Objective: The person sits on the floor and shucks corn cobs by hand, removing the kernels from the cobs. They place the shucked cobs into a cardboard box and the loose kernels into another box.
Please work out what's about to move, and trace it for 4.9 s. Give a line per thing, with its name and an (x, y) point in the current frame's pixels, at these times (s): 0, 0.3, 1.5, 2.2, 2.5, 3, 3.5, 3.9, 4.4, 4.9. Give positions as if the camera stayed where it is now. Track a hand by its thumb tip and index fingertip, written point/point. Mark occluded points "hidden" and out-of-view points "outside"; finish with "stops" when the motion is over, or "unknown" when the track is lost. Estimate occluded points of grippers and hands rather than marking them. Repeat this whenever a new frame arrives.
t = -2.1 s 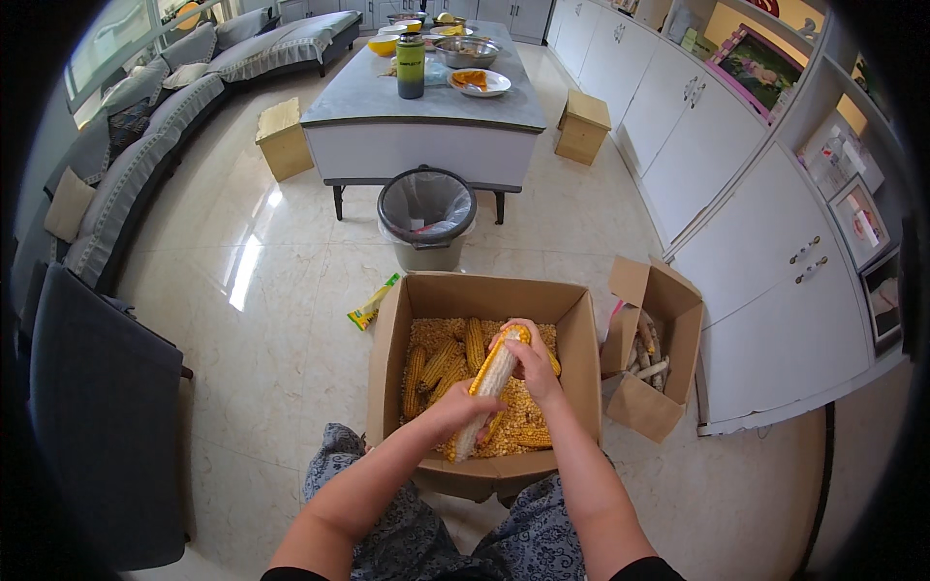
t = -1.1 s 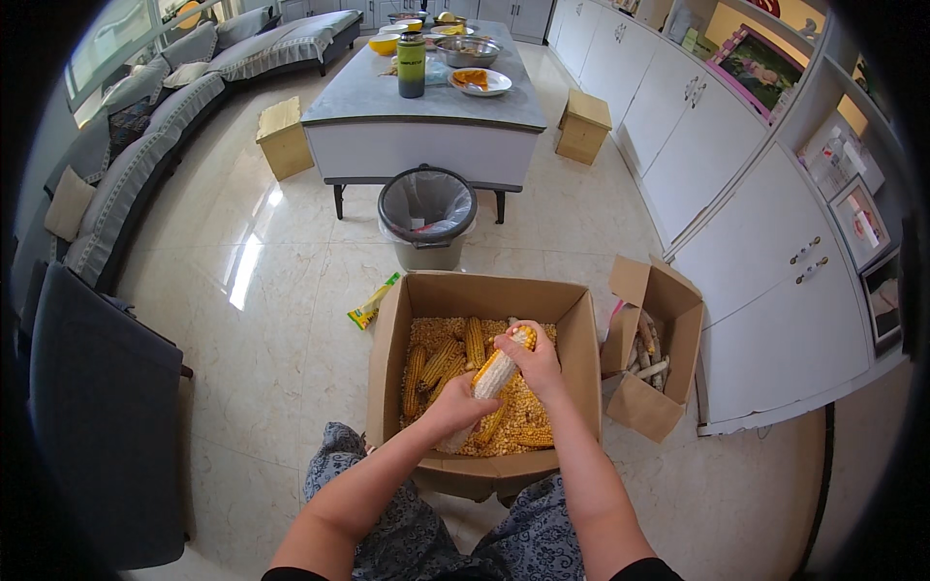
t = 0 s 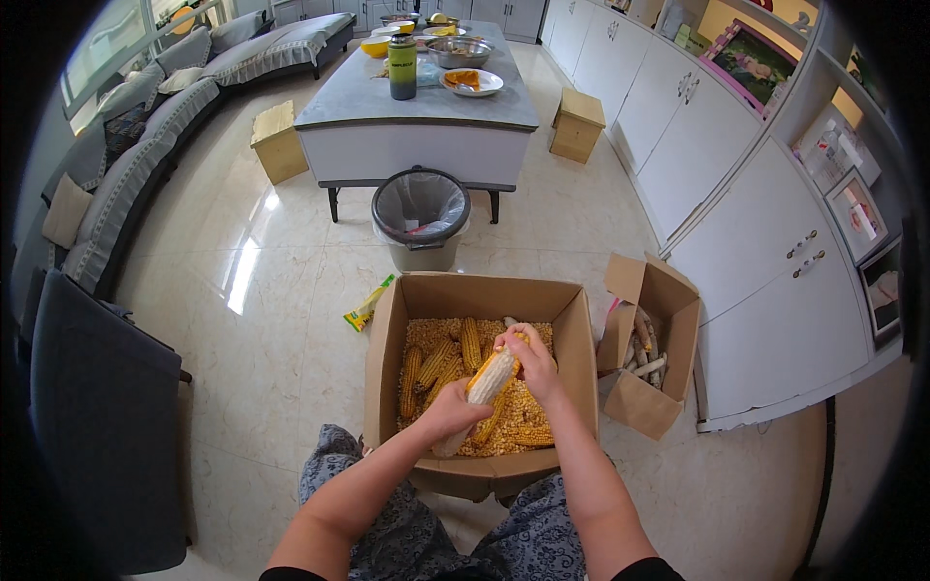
right hand: (516, 334)/(507, 337) (523, 325)/(508, 336) (506, 337)/(503, 332) (504, 340)/(504, 339) (500, 341)/(501, 344) (517, 334)/(504, 343) (509, 338)/(502, 348) (499, 347)/(500, 338) (496, 352)/(498, 335) (488, 355)/(499, 338)

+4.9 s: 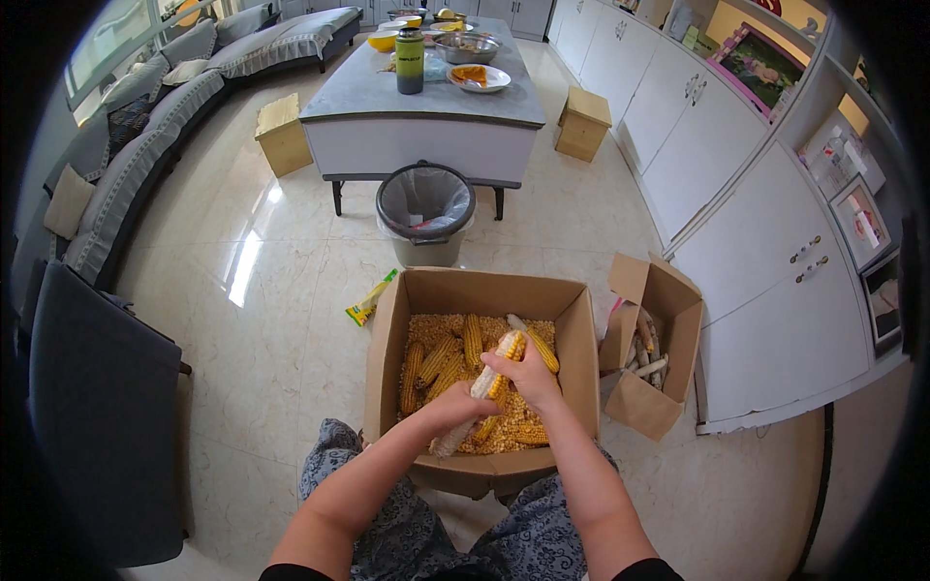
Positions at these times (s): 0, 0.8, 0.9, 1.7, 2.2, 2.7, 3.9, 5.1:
left hand: (501, 410)/(490, 405) (502, 412)/(493, 406) (501, 411)/(492, 407) (509, 404)/(496, 403) (498, 368)/(494, 374) (485, 354)/(498, 374) (484, 371)/(485, 374) (487, 377)/(487, 375)
right hand: (491, 352)/(501, 336) (500, 341)/(502, 338) (501, 344)/(501, 340) (495, 341)/(499, 342) (506, 338)/(510, 340) (501, 353)/(504, 345) (499, 346)/(499, 347) (519, 341)/(500, 353)

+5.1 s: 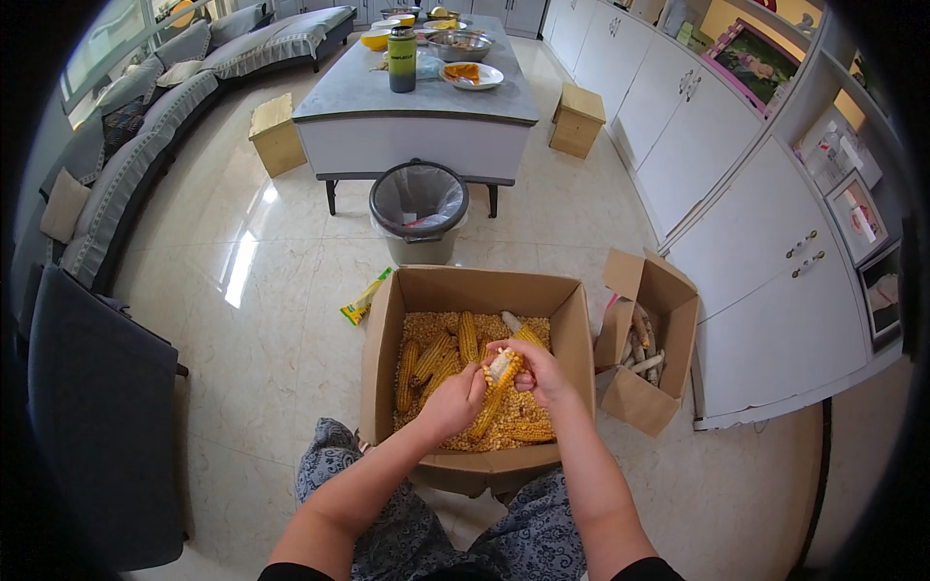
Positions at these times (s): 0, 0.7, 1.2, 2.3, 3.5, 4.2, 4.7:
right hand: (514, 338)/(494, 350) (501, 341)/(495, 347) (498, 347)/(493, 352) (501, 346)/(504, 349) (497, 349)/(506, 348) (506, 339)/(506, 344) (521, 335)/(518, 341)

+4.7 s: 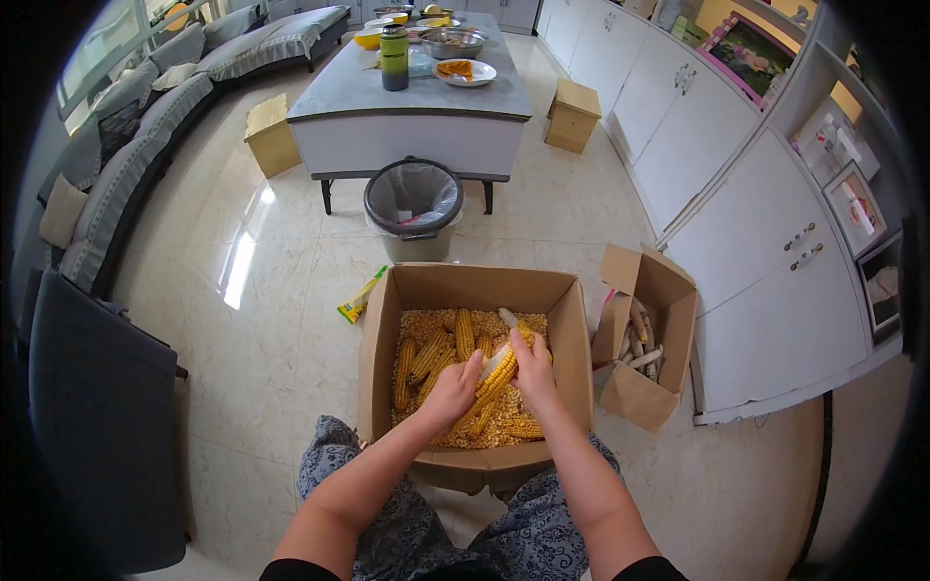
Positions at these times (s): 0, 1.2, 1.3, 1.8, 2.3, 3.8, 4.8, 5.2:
left hand: (482, 359)/(483, 377) (477, 363)/(468, 345) (478, 364)/(469, 346) (479, 365)/(472, 348) (483, 371)/(475, 349) (475, 370)/(469, 358) (478, 365)/(473, 359) (477, 364)/(473, 368)
right hand: (517, 331)/(514, 337) (511, 339)/(514, 335) (514, 338)/(516, 336) (521, 331)/(516, 336) (522, 334)/(514, 339) (507, 347)/(514, 332) (525, 333)/(517, 342) (519, 337)/(512, 332)

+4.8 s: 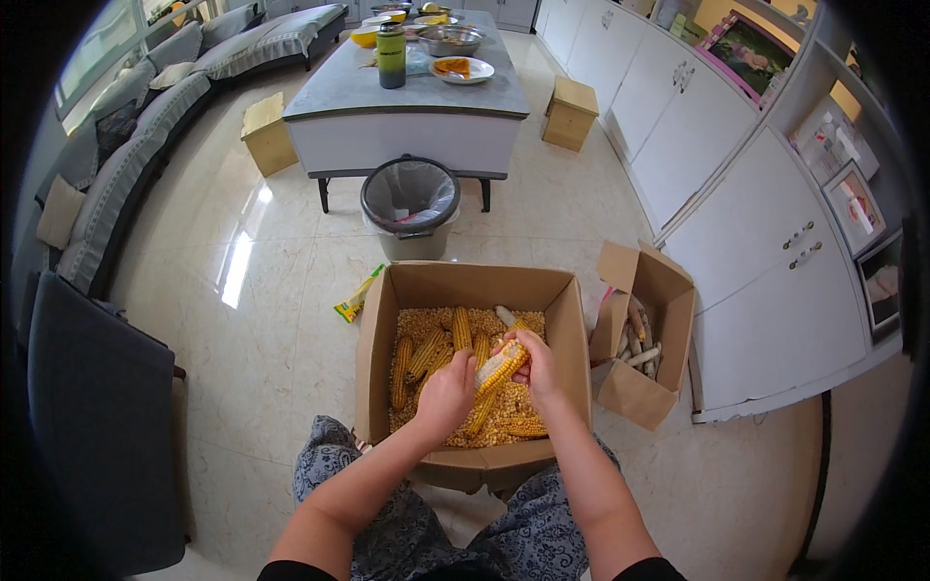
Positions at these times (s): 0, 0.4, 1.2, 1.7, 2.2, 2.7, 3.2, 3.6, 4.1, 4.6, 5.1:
left hand: (475, 364)/(469, 358) (474, 363)/(469, 367) (486, 366)/(477, 375) (493, 364)/(488, 377) (498, 371)/(491, 386) (496, 372)/(489, 377) (484, 363)/(482, 363) (504, 382)/(484, 375) (510, 388)/(481, 380) stops
right hand: (521, 331)/(513, 341) (515, 336)/(508, 331) (508, 337)/(511, 337) (514, 338)/(510, 345) (530, 331)/(522, 340) (540, 325)/(533, 336) (514, 339)/(523, 333) (521, 333)/(526, 334) (528, 327)/(526, 331) (537, 331)/(529, 333) (543, 332)/(531, 333)

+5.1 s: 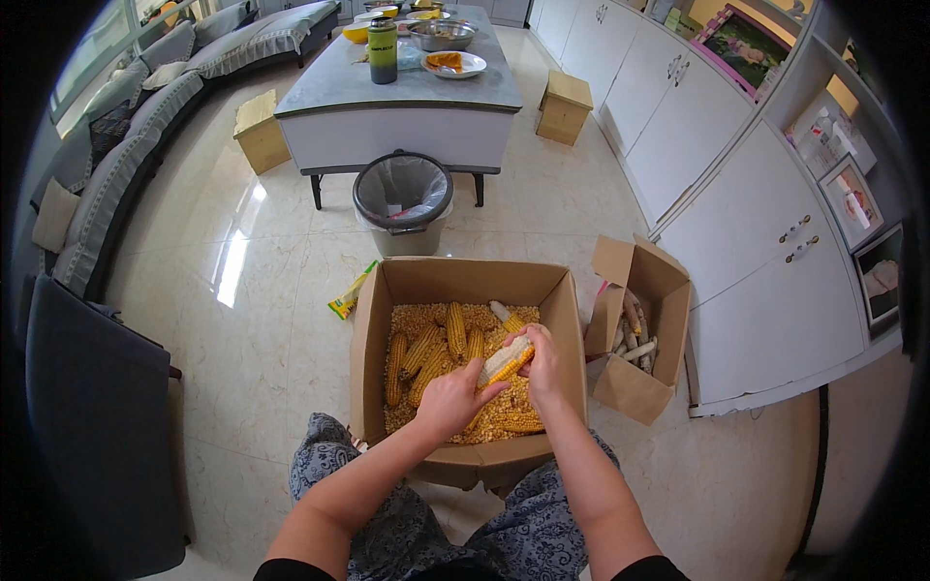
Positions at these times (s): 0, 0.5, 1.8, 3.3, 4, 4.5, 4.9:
partly shelled yellow corn cob: (496, 369) (494, 368) (492, 367) (505, 368) (475, 370) (489, 364) (493, 361)
left hand: (506, 388)/(477, 375) (502, 382)/(478, 380) (491, 364)/(482, 373) (489, 370)/(483, 384) (462, 378)/(461, 383) (462, 374)/(470, 381) (469, 373)/(476, 385)
right hand: (536, 327)/(524, 329) (510, 331)/(518, 324) (506, 331)/(506, 339) (533, 323)/(534, 333) (502, 321)/(500, 334) (469, 367)/(485, 359) (487, 366)/(493, 355)

